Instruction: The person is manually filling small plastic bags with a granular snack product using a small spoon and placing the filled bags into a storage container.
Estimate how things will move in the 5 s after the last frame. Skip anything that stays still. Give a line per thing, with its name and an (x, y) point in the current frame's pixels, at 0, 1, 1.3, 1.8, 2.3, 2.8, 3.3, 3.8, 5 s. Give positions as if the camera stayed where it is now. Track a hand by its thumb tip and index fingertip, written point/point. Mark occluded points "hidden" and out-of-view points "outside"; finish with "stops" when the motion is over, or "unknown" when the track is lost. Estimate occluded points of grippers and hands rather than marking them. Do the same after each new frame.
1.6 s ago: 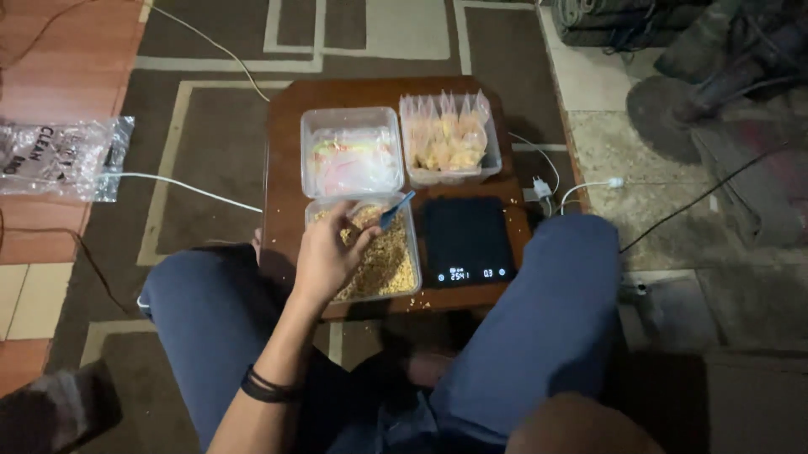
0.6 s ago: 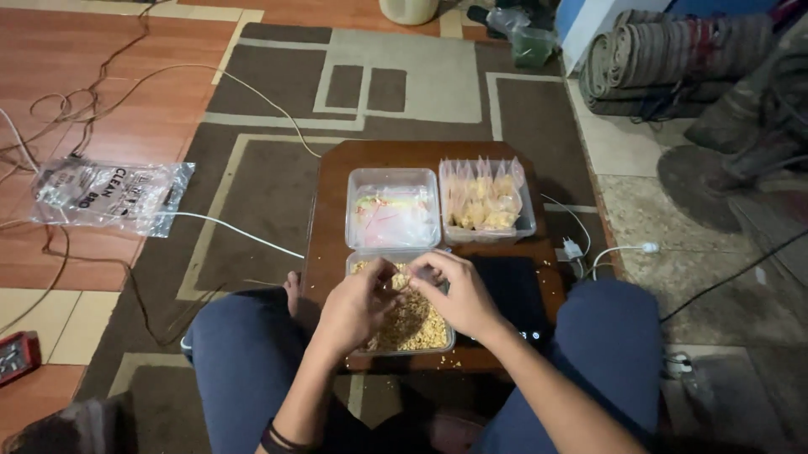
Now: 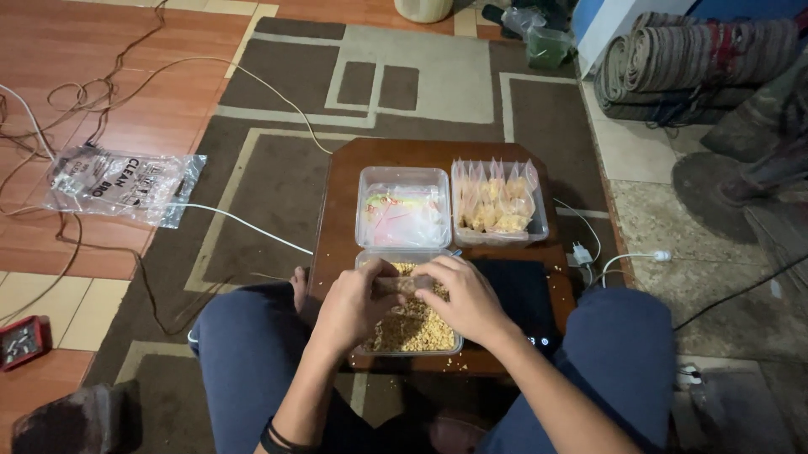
small clear zip bag with snack: (404, 286) (396, 275) (399, 275) (400, 280) (401, 298) (402, 300) (407, 288) (421, 294) (395, 267)
left hand: (400, 301)/(397, 276) (402, 285)/(392, 265) (401, 284)/(392, 264) (395, 290)/(390, 266) (395, 310)/(393, 289) (399, 315)/(399, 293) (434, 303)/(427, 274) (435, 323)/(440, 272) (411, 280)/(402, 243)
right hand: (421, 293)/(414, 278) (419, 285)/(414, 268) (420, 284)/(415, 270) (421, 281)/(419, 278) (412, 285)/(410, 282) (409, 287)/(410, 286) (432, 273)/(426, 261) (439, 271)/(434, 274) (446, 268)/(446, 264)

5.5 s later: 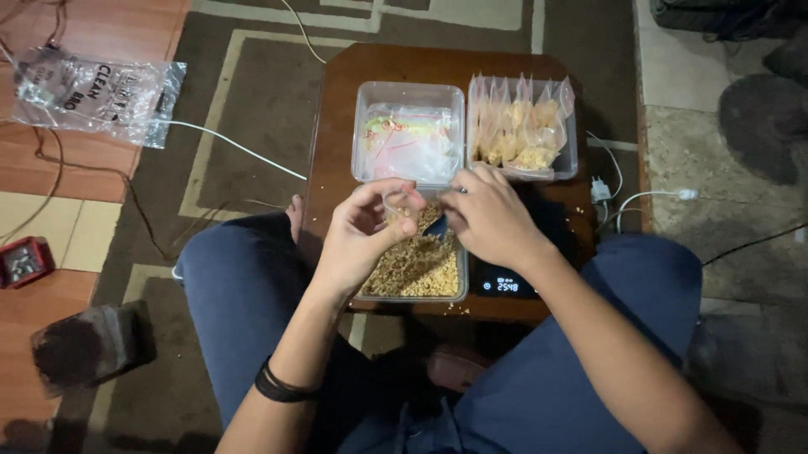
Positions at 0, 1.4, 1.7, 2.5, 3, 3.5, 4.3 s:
small blue plastic spoon: (439, 223) (436, 240) (437, 237) (481, 189) (456, 191) (455, 201) hidden
small clear zip bag with snack: (401, 214) (404, 212) (399, 208) (409, 213) (421, 222) (424, 229) (405, 216)
left hand: (424, 227)/(412, 183) (419, 220)/(409, 182) (415, 216)/(407, 176) (431, 231)/(415, 188) (443, 240)/(423, 203) (456, 252)/(435, 201) (437, 228)/(398, 210)
right hand: (451, 219)/(452, 215) (454, 237)/(450, 228) (447, 227)/(448, 219) (494, 174)/(489, 178) (482, 175)/(474, 174) (456, 200)/(457, 196) (426, 259)/(421, 209)

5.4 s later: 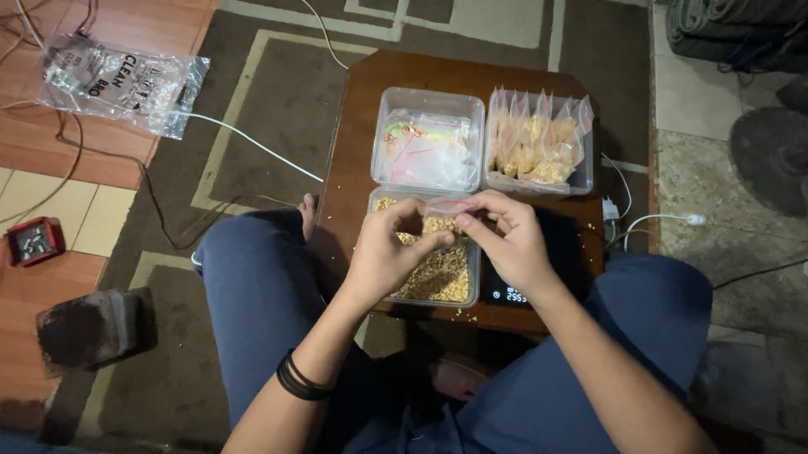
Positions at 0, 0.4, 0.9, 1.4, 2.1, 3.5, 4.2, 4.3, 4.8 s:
small clear zip bag with snack: (441, 219) (444, 229) (452, 221) (459, 218) (539, 163) (536, 178) (547, 179) (550, 172) (529, 177)
small clear zip bag: hidden hidden hidden hidden hidden hidden (430, 133) (425, 121) (488, 237)
left hand: (459, 242)/(431, 228) (462, 225)/(448, 214) (452, 212)/(450, 213) (475, 220)/(464, 195) (516, 155)/(516, 141) (511, 200)/(507, 170) (424, 137)/(416, 131) (417, 121)/(416, 123) (478, 212)/(470, 194)
right hand: (453, 219)/(452, 207) (452, 213)/(448, 207) (471, 208)/(463, 203) (473, 207)/(468, 202) (559, 176)/(564, 172) (523, 206)/(527, 187) (537, 181)/(540, 171) (539, 178)/(542, 162) (479, 208)/(465, 228)

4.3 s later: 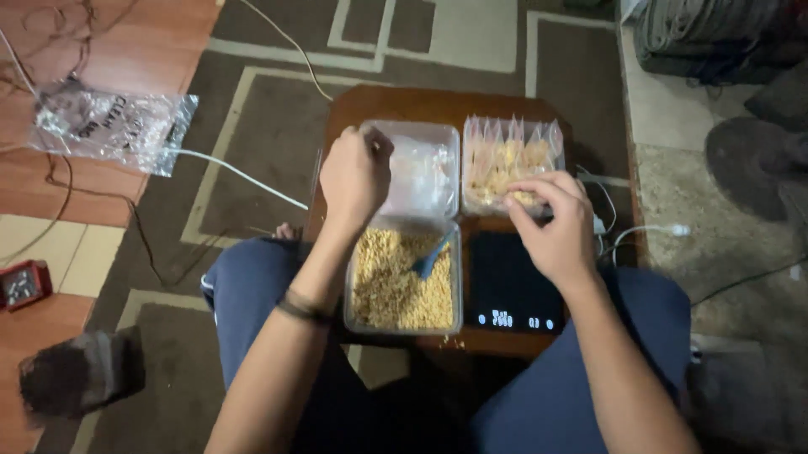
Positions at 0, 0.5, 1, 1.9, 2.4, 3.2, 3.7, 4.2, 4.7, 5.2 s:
small clear zip bag with snack: (518, 198) (502, 205) stops
small clear zip bag: (396, 154) (460, 265) (461, 255) (448, 223) (442, 215) (450, 225) (424, 231) (431, 245) (423, 223) (435, 236)
left hand: (389, 155)/(388, 156) (448, 241)/(439, 224) (453, 246)/(447, 239) (419, 225)/(416, 237) (406, 220)/(397, 230) (422, 238)/(410, 235) (437, 240)/(420, 194) (441, 265)/(436, 208) (397, 221)/(389, 187) (430, 260)/(430, 213)
right hand: (508, 204)/(509, 188) (450, 236)/(438, 257) (453, 253)/(449, 240) (477, 230)/(464, 208) (475, 233)/(467, 235) (480, 220)/(473, 230) (464, 234)/(453, 223) (441, 241)/(435, 235) (446, 230)/(445, 226) (435, 242)/(437, 231)

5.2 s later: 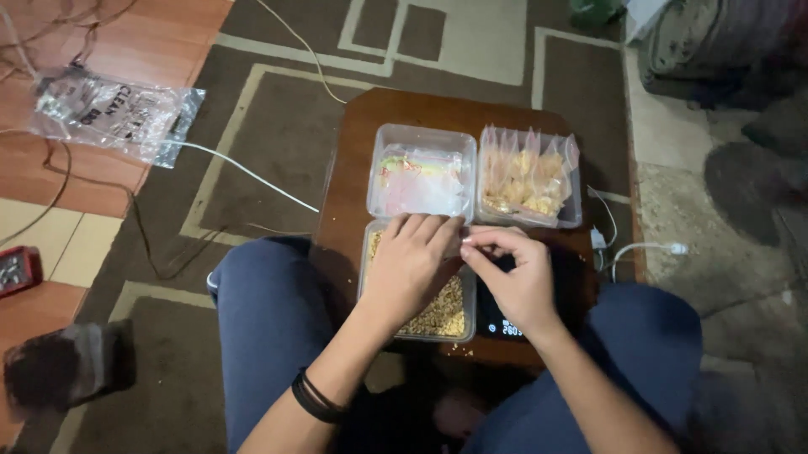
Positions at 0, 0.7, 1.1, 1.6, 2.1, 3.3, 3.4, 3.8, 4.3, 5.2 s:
small blue plastic spoon: (443, 262) (439, 261) (416, 280) (416, 283) (434, 268) (425, 238) (430, 239) (450, 245) (447, 256) (456, 251)
small clear zip bag: (462, 241) (406, 212) (406, 213) (408, 214) (412, 215) (404, 204) (404, 203) (418, 211) (425, 227) (427, 235)
left hand: (454, 264)/(458, 218) (430, 224)/(409, 185) (435, 223)/(413, 187) (436, 224)/(414, 187) (435, 225)/(413, 188) (433, 209)/(407, 175) (434, 209)/(408, 175) (447, 223)/(422, 185) (445, 242)/(432, 205) (429, 254)/(424, 213)
right hand: (462, 247)/(465, 235) (451, 256)/(457, 251) (431, 284)/(446, 283) (429, 288)/(442, 289) (442, 265)/(456, 265) (428, 250)/(434, 252) (419, 259)/(423, 262) (462, 244)/(463, 242) (459, 256)/(454, 249) (464, 241)/(459, 241)

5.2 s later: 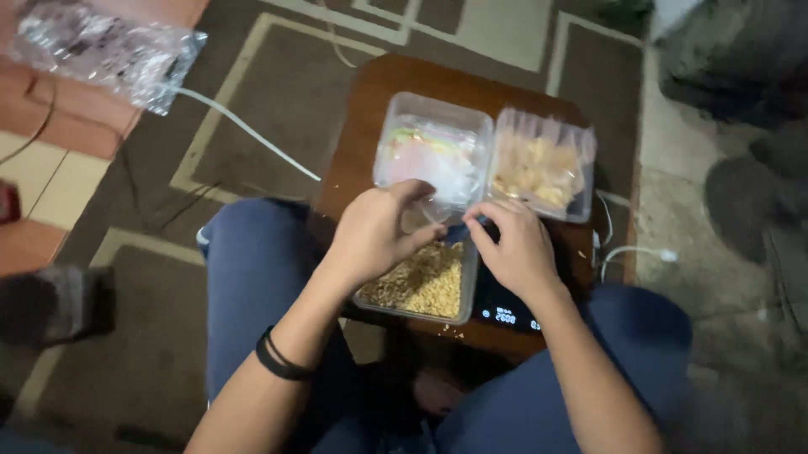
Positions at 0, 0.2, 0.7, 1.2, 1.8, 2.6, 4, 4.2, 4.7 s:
small blue plastic spoon: (460, 230) (436, 241) (488, 210) (493, 202) (466, 232) (478, 223) (483, 216) (454, 235) (458, 235)
left hand: (432, 231)/(430, 188) (437, 226)/(431, 186) (432, 248)/(432, 210) (434, 240)/(436, 205) (434, 236)/(439, 190) (430, 241)/(438, 193) (429, 240)/(439, 188) stops
right hand: (468, 220)/(464, 220) (456, 233)/(450, 230) (509, 198)/(502, 197) (515, 194)/(508, 192) (480, 217)/(478, 216) (495, 212)/(488, 207) (501, 208)/(497, 204) (470, 224)/(469, 221) (471, 226)/(471, 225)

